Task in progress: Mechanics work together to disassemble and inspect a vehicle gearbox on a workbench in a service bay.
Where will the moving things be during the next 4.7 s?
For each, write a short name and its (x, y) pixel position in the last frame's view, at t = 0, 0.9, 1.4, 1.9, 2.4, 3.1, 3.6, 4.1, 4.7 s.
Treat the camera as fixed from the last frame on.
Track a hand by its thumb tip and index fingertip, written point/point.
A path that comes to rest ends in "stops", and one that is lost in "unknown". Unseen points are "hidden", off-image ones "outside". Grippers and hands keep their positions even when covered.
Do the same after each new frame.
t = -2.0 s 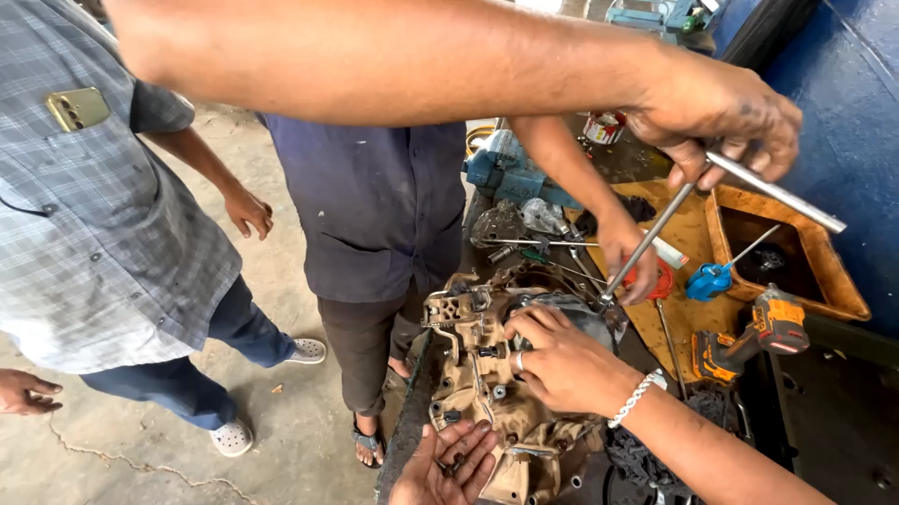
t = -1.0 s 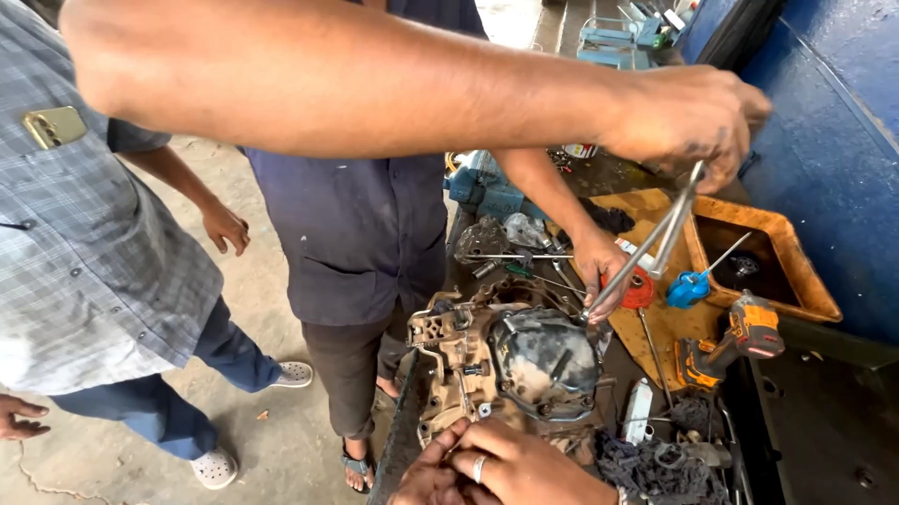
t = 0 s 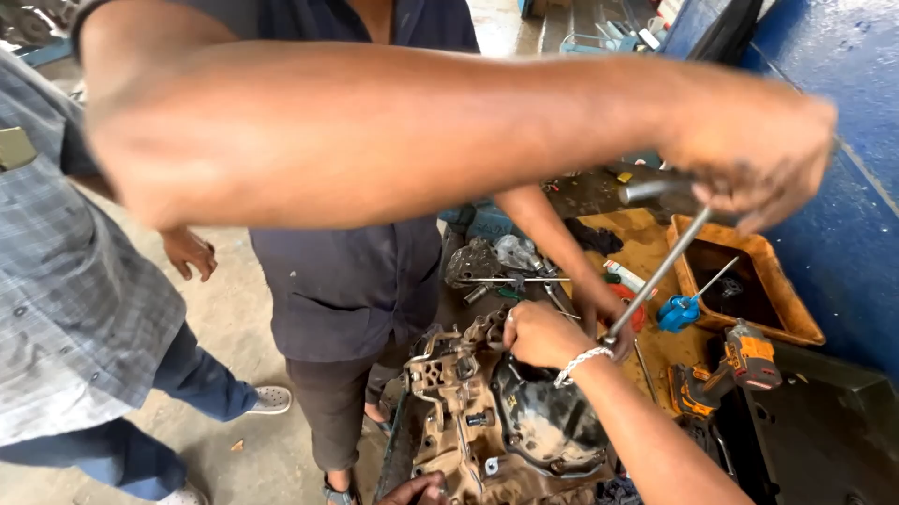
left hand: (433, 485)/(437, 477) (491, 392)/(494, 368) (503, 379)/(508, 357) (508, 370)/(508, 348) (501, 366)/(490, 355) (491, 378)/(482, 360) (507, 369)/(503, 354) (501, 370)/(503, 362) (479, 375)/(492, 336)
right hand: (523, 345)/(512, 345) (525, 342)/(519, 340) (537, 336)/(532, 337) (535, 327)/(536, 328) (532, 324)/(535, 326) (526, 320)/(524, 326) (523, 331)/(523, 328) (516, 339)/(522, 336) (590, 452)/(599, 444)

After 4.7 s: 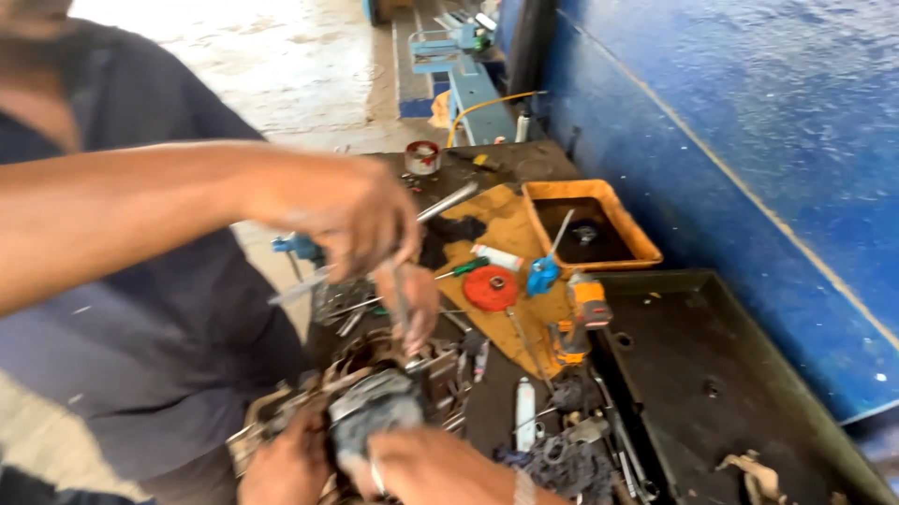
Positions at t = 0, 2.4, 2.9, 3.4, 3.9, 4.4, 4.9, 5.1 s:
left hand: (311, 442)/(319, 395) outside/(162, 490) (270, 404)/(275, 393) (275, 388)/(280, 371) (296, 395)/(297, 381) (305, 392)/(305, 373) stops
right hand: outside/(394, 491) (585, 322)/(585, 318) (455, 330)/(451, 328) (357, 316)/(361, 313) (390, 322)/(394, 332) (374, 329)/(367, 330) (404, 353)/(367, 329) (383, 345)/(368, 324)

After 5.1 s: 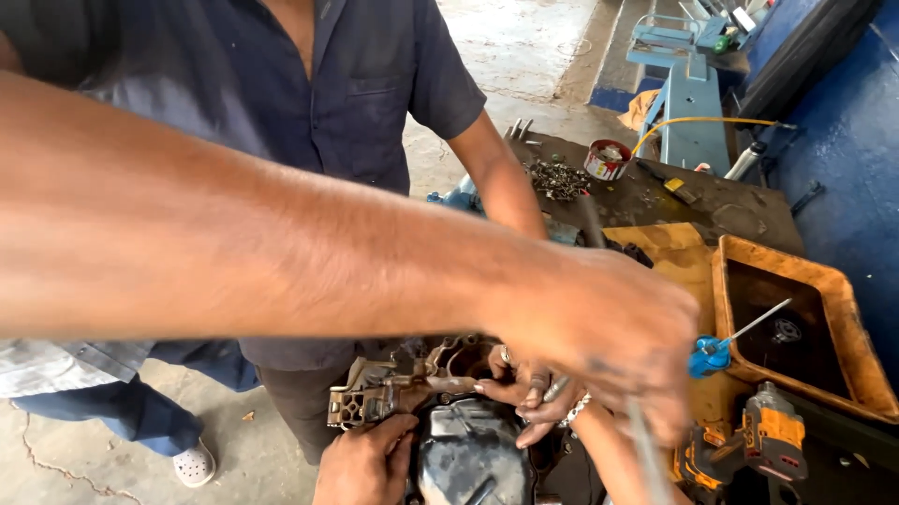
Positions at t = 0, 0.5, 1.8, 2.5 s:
left hand: (407, 439)/(415, 414) (404, 433)/(411, 413) (408, 418)/(414, 405) (400, 423)/(412, 398)
right hand: (507, 414)/(498, 377) (498, 391)/(492, 372) (478, 375)/(510, 368) (577, 381)/(581, 399)

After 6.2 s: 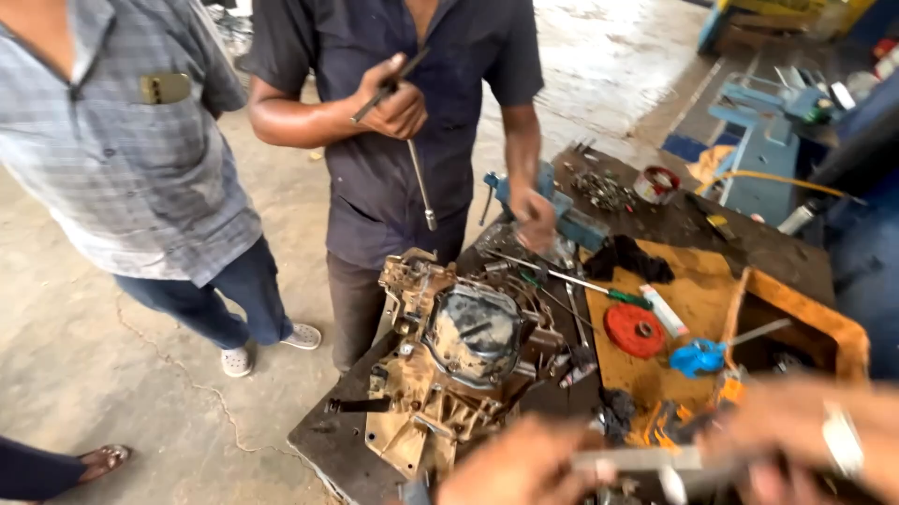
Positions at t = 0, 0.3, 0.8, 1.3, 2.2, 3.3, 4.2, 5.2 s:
steel T-handle socket wrench: (657, 460) (554, 331) (519, 319) (527, 245) (531, 255) (546, 326) (574, 292) (523, 294)
left hand: (598, 496)/(595, 483) (532, 355)/(556, 340) (513, 347)/(536, 336) (540, 311)/(553, 290) (560, 323)/(571, 315) (540, 348)/(560, 328) (545, 310)/(603, 299) (585, 268)/(586, 275)
right hand: (855, 446)/(805, 413) (605, 314)/(573, 294) (548, 310)/(516, 293) (519, 272)/(539, 264) (538, 298)/(552, 266) (558, 353)/(570, 290) (515, 344)/(510, 332) (513, 343)/(503, 339)

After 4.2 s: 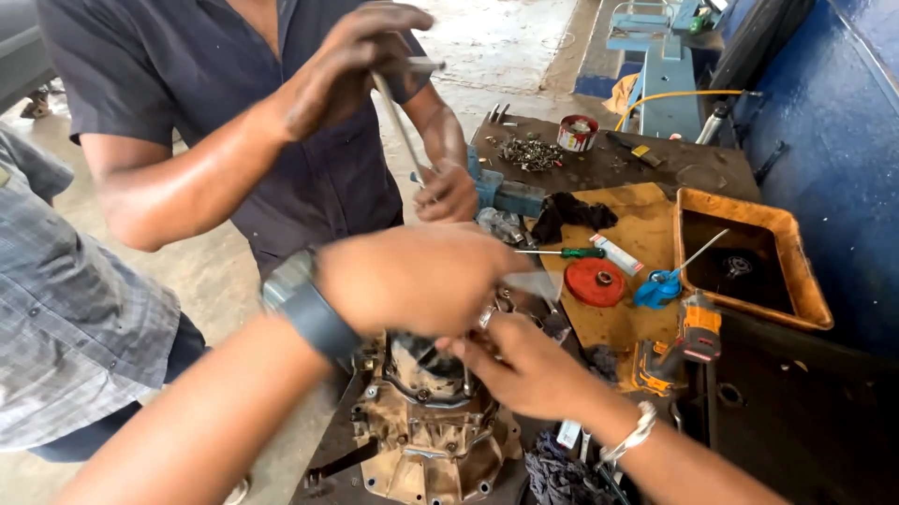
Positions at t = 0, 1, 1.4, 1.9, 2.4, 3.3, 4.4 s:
steel T-handle socket wrench: (503, 285) (455, 302) (456, 298) (456, 291) (429, 283) (404, 312) (406, 292)
left hand: (477, 315)/(531, 284) (504, 259)/(507, 265) (546, 335)/(546, 293) (444, 196)/(463, 236) (516, 325)/(499, 309) (373, 254)/(392, 238) (344, 219)/(390, 251)
right hand: (463, 356)/(455, 344) (463, 353)/(454, 351) (466, 366)/(460, 346) (451, 346)/(453, 341) (452, 362)/(453, 360) (443, 372)/(444, 361) (439, 357)/(439, 348)

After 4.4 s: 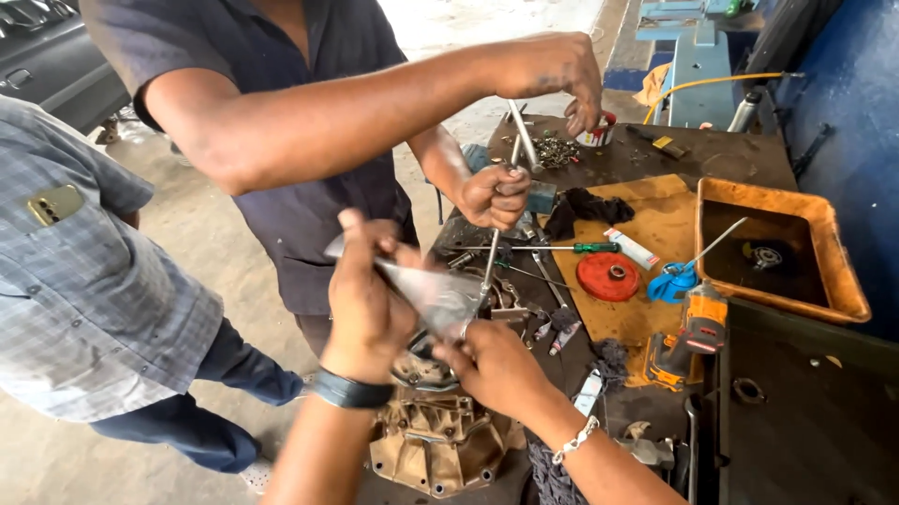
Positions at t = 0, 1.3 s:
left hand: (342, 217)/(384, 246) (410, 211)/(426, 224)

